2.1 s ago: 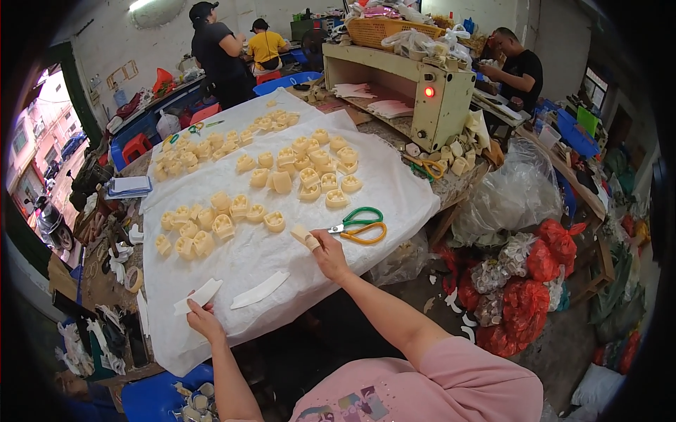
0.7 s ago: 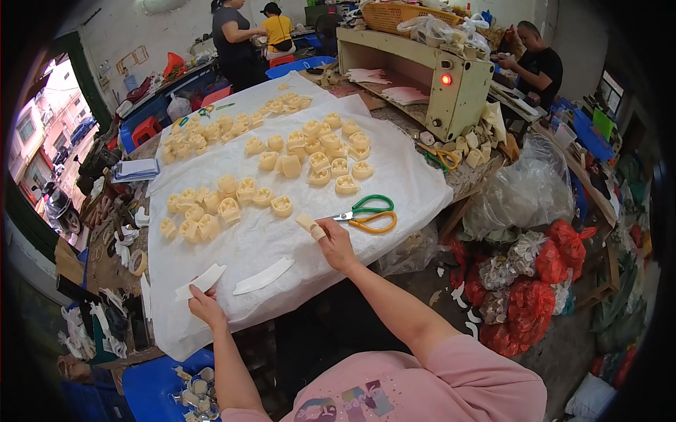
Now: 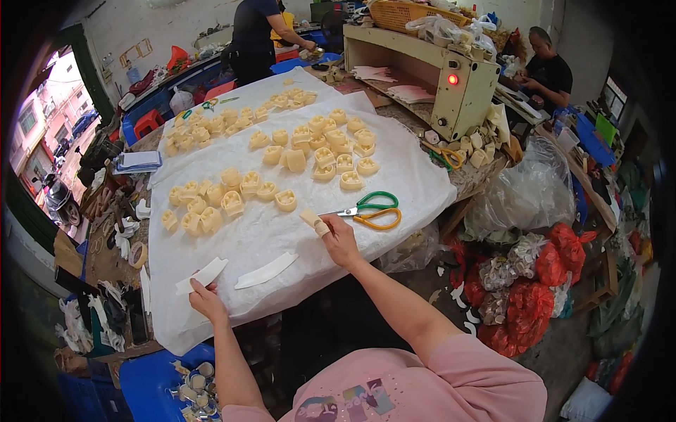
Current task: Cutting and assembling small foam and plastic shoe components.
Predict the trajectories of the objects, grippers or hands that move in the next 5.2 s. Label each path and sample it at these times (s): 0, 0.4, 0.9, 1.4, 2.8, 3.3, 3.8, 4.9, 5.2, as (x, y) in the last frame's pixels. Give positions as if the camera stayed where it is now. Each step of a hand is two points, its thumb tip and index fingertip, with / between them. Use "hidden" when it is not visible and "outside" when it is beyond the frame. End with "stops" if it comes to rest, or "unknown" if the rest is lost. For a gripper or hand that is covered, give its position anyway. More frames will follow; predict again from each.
cream plastic heel block: (309, 216) (309, 216) (310, 217) (309, 216) (308, 219) (309, 221) (310, 223) (327, 227) (329, 233)
right hand: (316, 224)/(318, 221) (317, 224)/(319, 222) (317, 224)/(319, 221) (317, 224)/(319, 221) (315, 226)/(318, 223) (315, 228)/(318, 223) (316, 231)/(319, 225) (338, 240)/(335, 214) (348, 246)/(332, 220)

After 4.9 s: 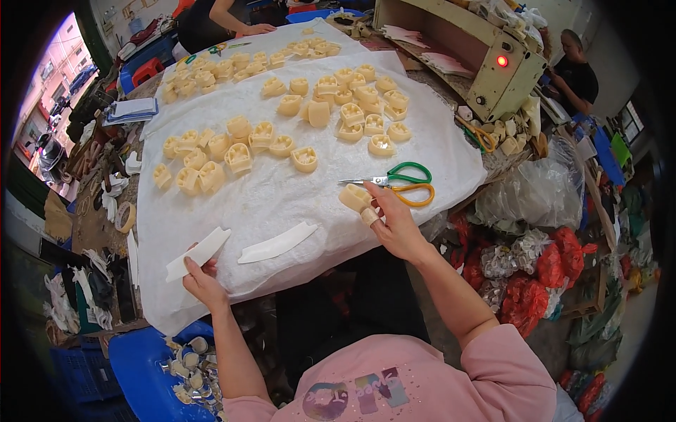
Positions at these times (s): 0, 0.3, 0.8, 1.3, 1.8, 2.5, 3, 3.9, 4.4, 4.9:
white-backed silver covering strip: (199, 254) (199, 254) (197, 256) (232, 263) (273, 271) (297, 281) (298, 282) (303, 280) (306, 284) (323, 284)
cream plastic heel block: (355, 197) (358, 205) (369, 219) (362, 223) (374, 225) (332, 289) (330, 290) (327, 279) (324, 282) (331, 285)
left hand: (184, 257)/(196, 244) (185, 258)/(197, 245) (182, 261)/(196, 246) (210, 268)/(225, 250) (251, 274)/(269, 255) (289, 284)/(311, 260) (291, 285)/(311, 262) (292, 286)/(306, 262) (294, 288)/(304, 280) (310, 290)/(316, 284)
right hand: (366, 213)/(365, 183) (377, 222)/(363, 190) (376, 223)/(372, 206) (373, 231)/(360, 209) (383, 232)/(380, 210) (342, 282)/(338, 276) (340, 282)/(334, 278) (334, 281)/(333, 267) (345, 290)/(330, 284) (346, 294)/(340, 290)

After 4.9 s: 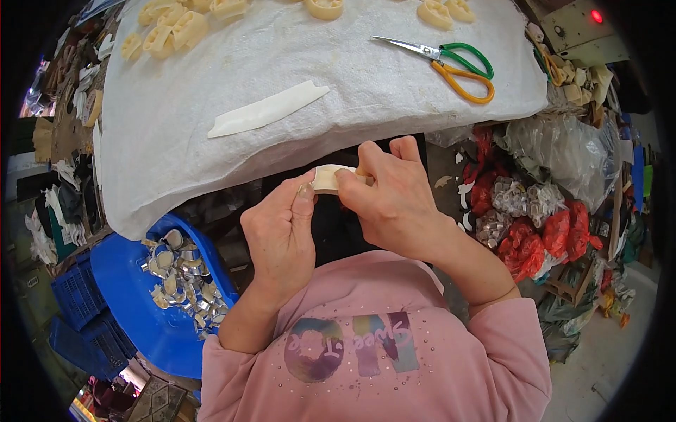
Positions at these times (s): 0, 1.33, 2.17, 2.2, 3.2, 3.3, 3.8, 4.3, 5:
white-backed silver covering strip: (324, 176) (325, 188) (326, 191) (326, 191) (332, 200) (334, 198) (328, 190) (361, 180) (355, 176)
cream plastic heel block: (336, 179) (337, 197) (340, 201) (341, 201) (347, 196) (347, 190) (342, 199) (337, 199) (333, 207)
left hand: (304, 185)/(314, 174) (327, 198)/(348, 177) (327, 203)/(320, 195) (328, 203)/(320, 195) (347, 220)/(325, 203) (335, 226)/(307, 190) (338, 220)/(334, 214) (333, 214)/(327, 218) (332, 226)/(325, 232)
right hand: (355, 196)/(348, 188) (352, 208)/(341, 201) (351, 209)/(342, 193) (352, 209)/(342, 193) (361, 203)/(349, 193) (364, 199)/(352, 190) (354, 213)/(344, 203) (347, 213)/(333, 199) (389, 168)/(367, 164)

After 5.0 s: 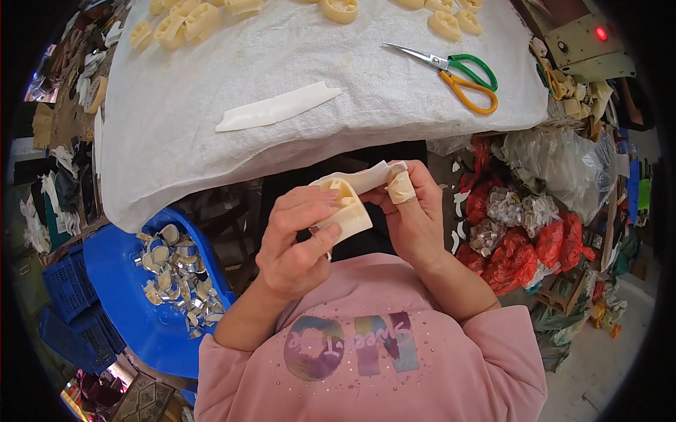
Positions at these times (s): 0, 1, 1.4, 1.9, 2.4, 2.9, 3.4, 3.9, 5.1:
white-backed silver covering strip: (364, 178) (359, 184) (354, 186) (345, 178) (358, 191) (346, 178) (344, 185) (353, 192) (347, 175)
cream plastic heel block: (342, 208) (347, 207) (348, 205) (344, 192) (362, 208) (349, 193) (357, 198) (371, 204) (349, 204)
left hand: (339, 226)/(335, 231) (343, 225)/(344, 226) (346, 227)/(344, 228) (337, 211)/(336, 211) (351, 225)/(352, 230) (345, 201)/(334, 195) (350, 196)/(341, 188) (368, 202)/(356, 193) (338, 193)/(347, 157)
right hand: (398, 172)/(376, 168) (390, 189)/(371, 181) (382, 191)/(364, 193) (372, 194)/(354, 184) (368, 220)/(348, 169) (377, 186)/(368, 148) (364, 190)/(367, 168) (382, 178)/(375, 176) (351, 227)/(360, 159)

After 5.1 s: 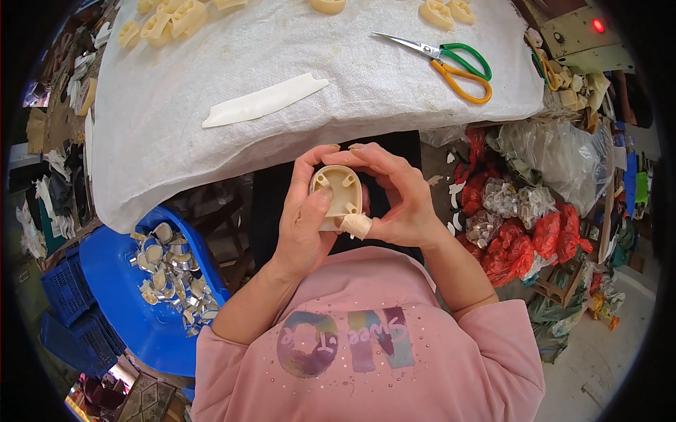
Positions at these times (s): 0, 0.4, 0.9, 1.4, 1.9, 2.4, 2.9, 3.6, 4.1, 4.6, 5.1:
white-backed silver covering strip: (335, 167) (335, 182) (335, 182) (331, 176) (324, 161) (317, 156) (309, 166) (301, 162) (304, 157) (300, 147) (305, 162)
cream plastic heel block: (337, 196) (333, 208) (339, 209) (337, 205) (325, 191) (327, 187) (327, 187) (322, 187) (319, 187) (316, 176) (326, 173)
left hand: (325, 186)/(335, 149) (316, 173)/(341, 153) (278, 168)/(331, 141) (307, 165)/(324, 151) (292, 159)/(311, 138) (298, 176)/(311, 136) (326, 200)/(308, 141) (291, 173)/(306, 131) (287, 172)/(305, 142) (244, 162)/(299, 127) (280, 165)/(313, 133)
right hand: (341, 221)/(347, 150) (340, 229)/(342, 156) (346, 155)/(323, 166) (338, 179)/(316, 156) (340, 182)/(312, 149) (354, 174)/(323, 145) (344, 193)/(324, 148) (328, 216)/(318, 155) (335, 194)/(318, 146) (344, 181)/(334, 134) (317, 195)/(314, 143)

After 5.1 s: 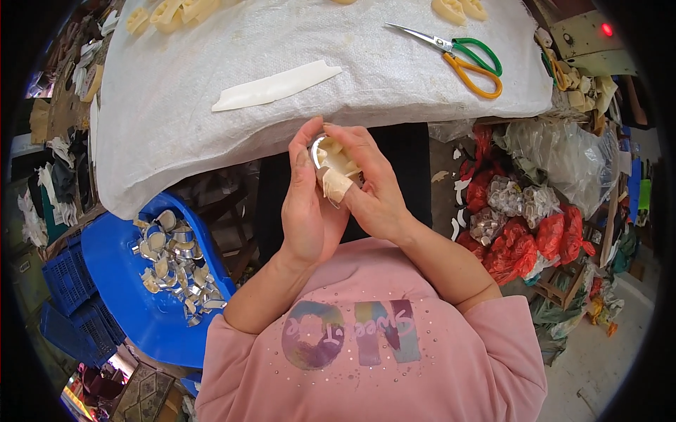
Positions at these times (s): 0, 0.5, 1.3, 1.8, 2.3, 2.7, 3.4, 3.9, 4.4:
white-backed silver covering strip: (316, 148) (322, 133) (314, 147) (352, 182) (352, 211) (360, 205) (348, 124) (348, 119) (349, 138)
cream plastic heel block: (337, 159) (335, 163) (334, 164) (336, 163) (351, 189) (352, 181) (342, 158) (342, 151) (335, 146)
left hand: (291, 150)/(325, 119) (293, 152)/(319, 118) (299, 156)/(315, 118) (353, 191)/(327, 136) (350, 198)/(343, 159) (359, 186)/(338, 158) (350, 163)/(327, 132) (353, 164)/(332, 125) (345, 167)/(322, 116)
right hand: (327, 182)/(325, 130) (368, 147)/(336, 127) (368, 143)/(356, 116) (364, 155)/(354, 137) (359, 160)/(359, 154) (367, 148)/(352, 144) (362, 142)/(351, 118) (361, 141)/(351, 117) (360, 147)/(356, 111)

